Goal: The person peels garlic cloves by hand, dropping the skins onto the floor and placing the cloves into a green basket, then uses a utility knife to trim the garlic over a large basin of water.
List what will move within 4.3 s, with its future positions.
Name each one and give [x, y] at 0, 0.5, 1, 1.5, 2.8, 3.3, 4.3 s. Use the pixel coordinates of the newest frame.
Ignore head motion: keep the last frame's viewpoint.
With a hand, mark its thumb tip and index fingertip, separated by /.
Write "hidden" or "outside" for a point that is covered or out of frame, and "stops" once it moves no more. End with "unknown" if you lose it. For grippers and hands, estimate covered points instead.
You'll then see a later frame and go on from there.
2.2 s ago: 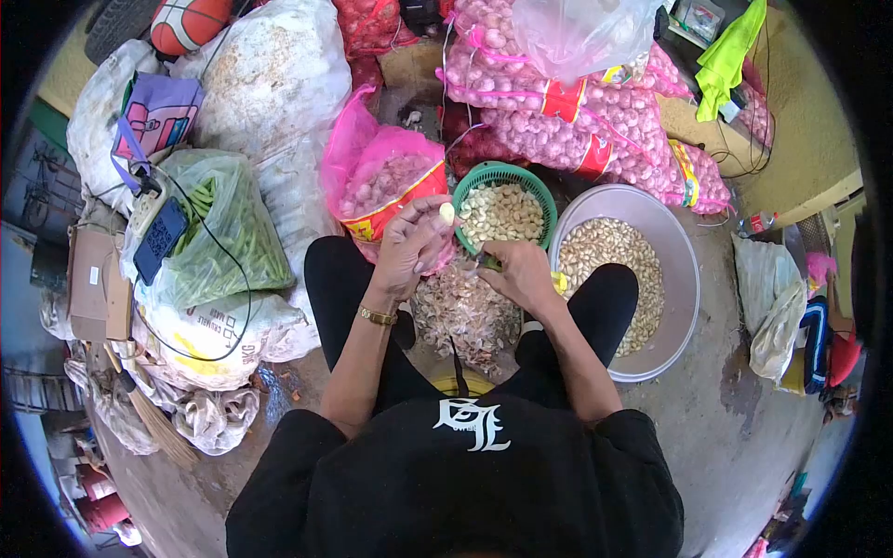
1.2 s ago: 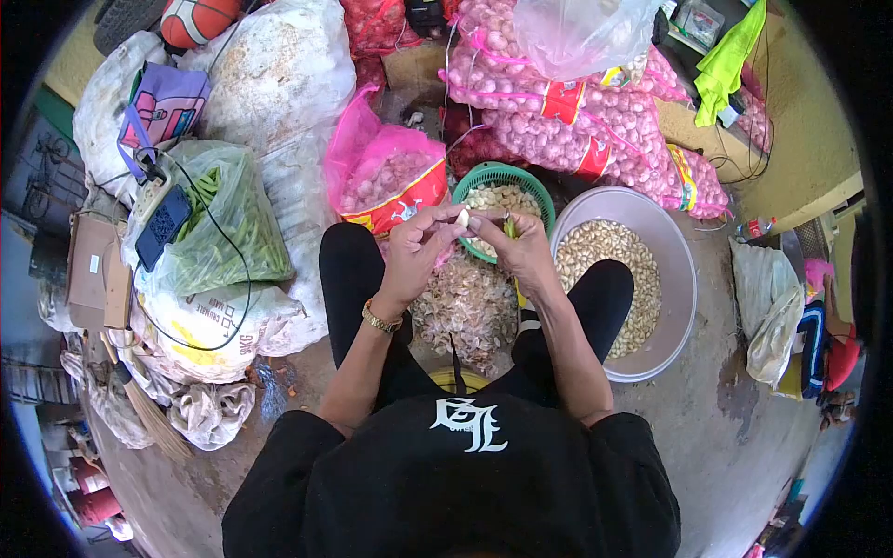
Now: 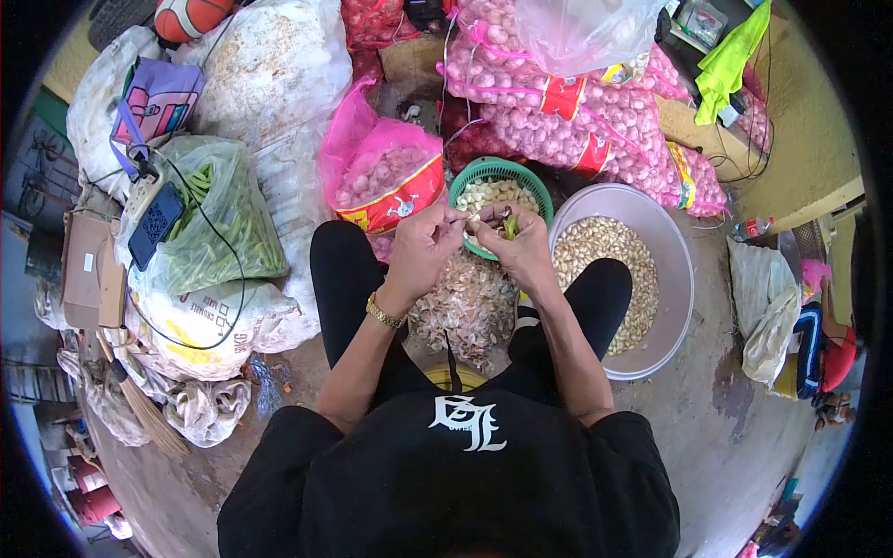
yellow utility knife: [511, 230] [511, 233] [519, 236] [537, 218] [527, 189] [519, 198] hidden
garlic clove: [466, 220] [469, 221] [478, 222] [499, 205] hidden hidden hidden
left hand: [461, 228]/[461, 220] [454, 222]/[460, 220] [450, 217]/[457, 216] [451, 235]/[461, 219] [488, 180]/[492, 172] [489, 179]/[487, 165] [485, 181]/[485, 173]
right hand: [476, 223]/[478, 223] [477, 226]/[474, 220] [481, 220]/[478, 217] [501, 207]/[502, 203] [505, 180]/[508, 175] [512, 168]/[506, 180] [494, 175]/[495, 186]

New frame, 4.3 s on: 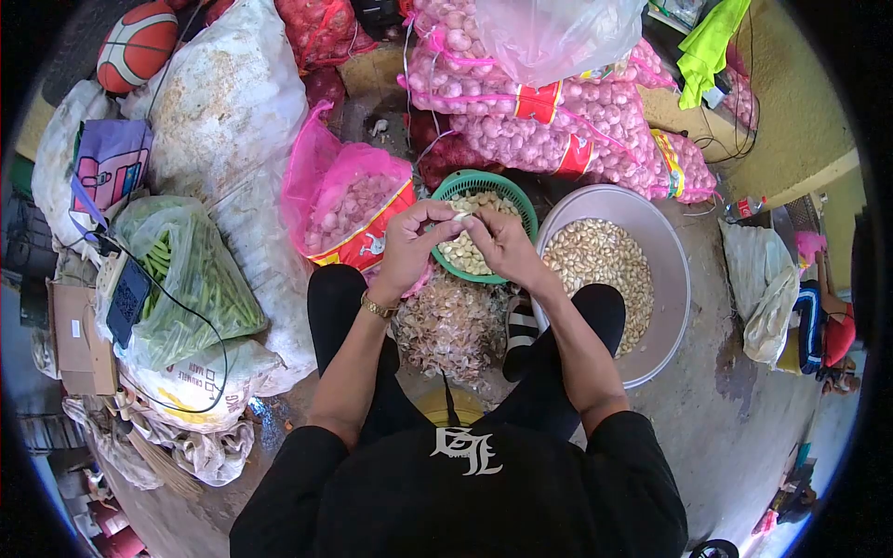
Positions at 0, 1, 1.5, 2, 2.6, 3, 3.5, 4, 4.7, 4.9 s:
yellow utility knife: hidden [480, 259] [492, 260] [486, 247] [478, 231] [471, 233] [469, 228] [473, 225] stops
garlic clove: [462, 219] [421, 207] [410, 201] [427, 208] [438, 204] [436, 203] stops
left hand: [456, 227]/[455, 217] [417, 214]/[420, 196] [404, 214]/[405, 191] [415, 218]/[422, 198] [428, 214]/[433, 200] [428, 214]/[431, 200] [429, 212]/[430, 196] [423, 210]/[425, 197] stops
right hand: [465, 222]/[469, 229] [450, 261]/[464, 254] [443, 268]/[458, 255] [456, 225]/[457, 216] [451, 225]/[448, 206] [448, 235]/[445, 206] [446, 223]/[447, 206] [444, 221]/[445, 203] [448, 209]/[448, 208] [444, 213]/[445, 207]

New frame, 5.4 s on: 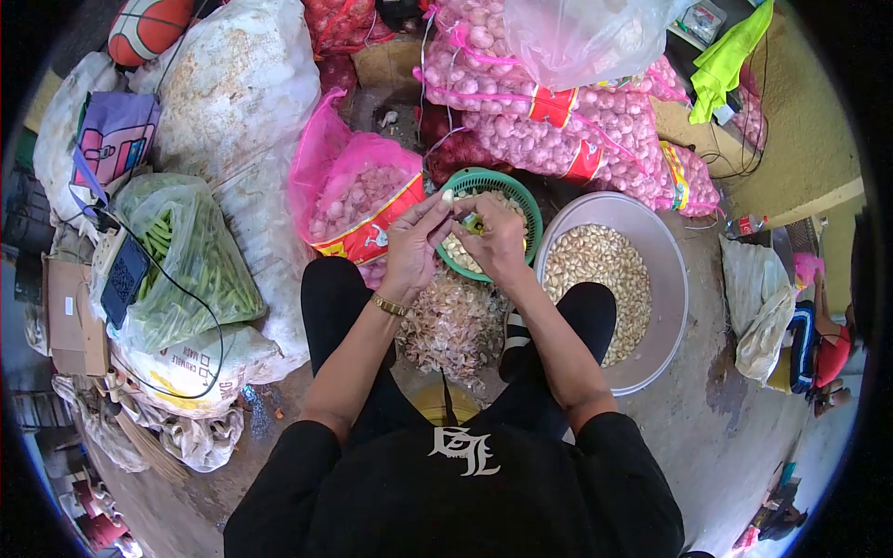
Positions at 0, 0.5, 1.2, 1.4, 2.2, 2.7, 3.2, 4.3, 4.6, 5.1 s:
right hand: [455, 229]/[460, 205] [456, 210]/[457, 201] [455, 215]/[457, 210] [460, 209]/[461, 210] [457, 207]/[458, 209] stops

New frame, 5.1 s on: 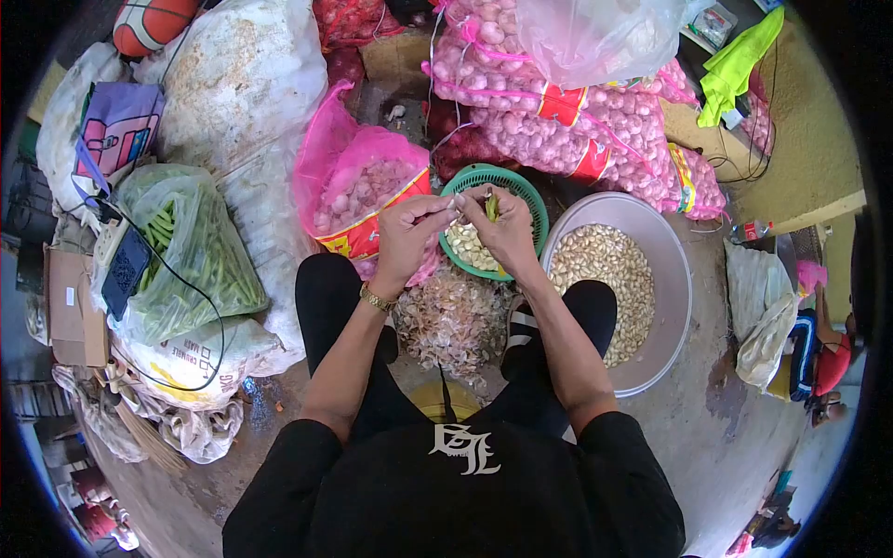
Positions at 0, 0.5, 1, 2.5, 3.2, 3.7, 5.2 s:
yellow utility knife: [493, 215] [493, 219] [482, 224] [483, 212] [468, 263] [472, 263] [558, 351]
garlic clove: [456, 202] [445, 201] [442, 199] [433, 194] [413, 187] [409, 190] [523, 223]
left hand: [450, 214]/[452, 197] [436, 200]/[446, 194] [430, 200]/[445, 197] [426, 190]/[429, 186] [394, 190]/[409, 180] [392, 192]/[408, 185] [518, 236]/[513, 219]
right hand: [462, 200]/[459, 201] [462, 205]/[463, 208] [451, 213]/[452, 201] [455, 202]/[461, 205] [442, 278]/[445, 259] [445, 278]/[447, 246] [546, 326]/[551, 314]

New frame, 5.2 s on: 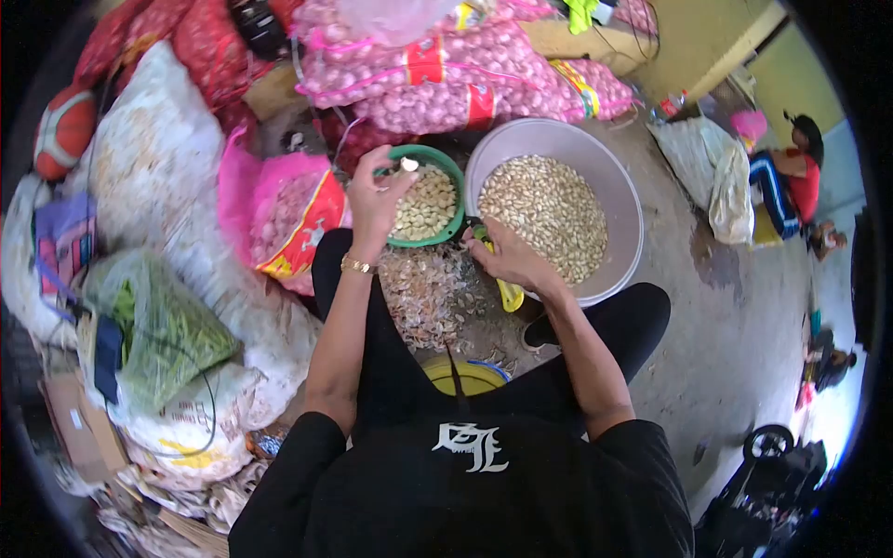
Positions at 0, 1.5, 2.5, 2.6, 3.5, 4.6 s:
yellow utility knife: [495, 262] [603, 255] [595, 261] [592, 261] stops
handful of garlic cloves: hidden hidden [560, 245] [557, 243] hidden [514, 180]
left hand: [407, 176]/[397, 165] [558, 268]/[558, 268] [562, 245]/[563, 243] [561, 245]/[561, 243] [531, 177]/[530, 184] [521, 165]/[517, 173]
right hand: [469, 243]/[473, 233] [597, 244]/[596, 239] [592, 249]/[590, 248] [589, 250]/[587, 249] stops

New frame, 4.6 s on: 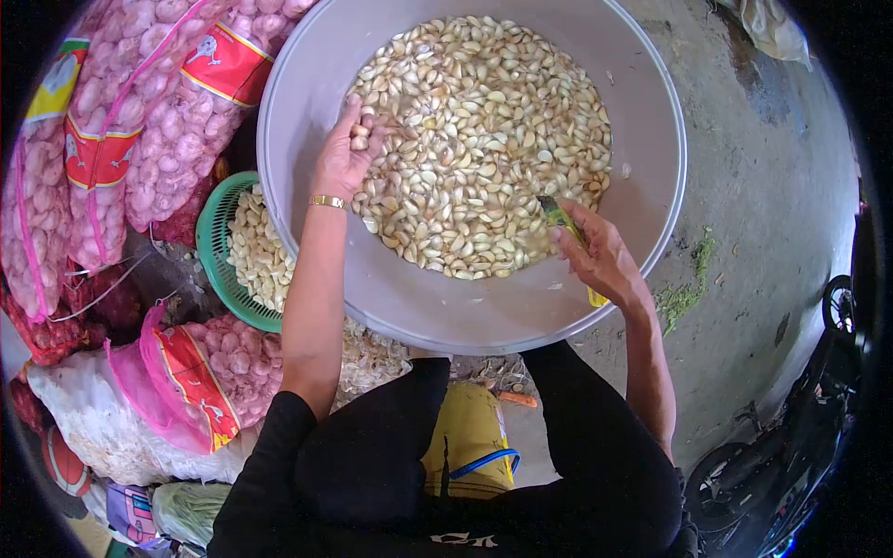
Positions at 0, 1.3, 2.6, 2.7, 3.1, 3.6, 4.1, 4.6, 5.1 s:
yellow utility knife: [573, 243] [583, 245] [590, 253] [591, 256] [592, 253] [630, 237] [624, 236] [614, 237] [596, 242]
handful of garlic cloves: [360, 135] [434, 168] hidden hidden [518, 130] [522, 144] hidden hidden hidden
left hand: [355, 100]/[360, 115] [451, 151]/[453, 168] [529, 142]/[517, 137] [528, 142]/[515, 137] [527, 137]/[527, 133] [552, 114]/[546, 128] [561, 186]/[562, 175] [528, 181]/[510, 174] [481, 114]/[475, 108]
right hand: [557, 231]/[557, 205] [565, 236]/[564, 217] [577, 241]/[578, 212] [578, 242]/[578, 214] [580, 242]/[582, 222] [624, 214]/[617, 200] [617, 213]/[612, 197] [606, 215]/[602, 195] [586, 223]/[586, 203]

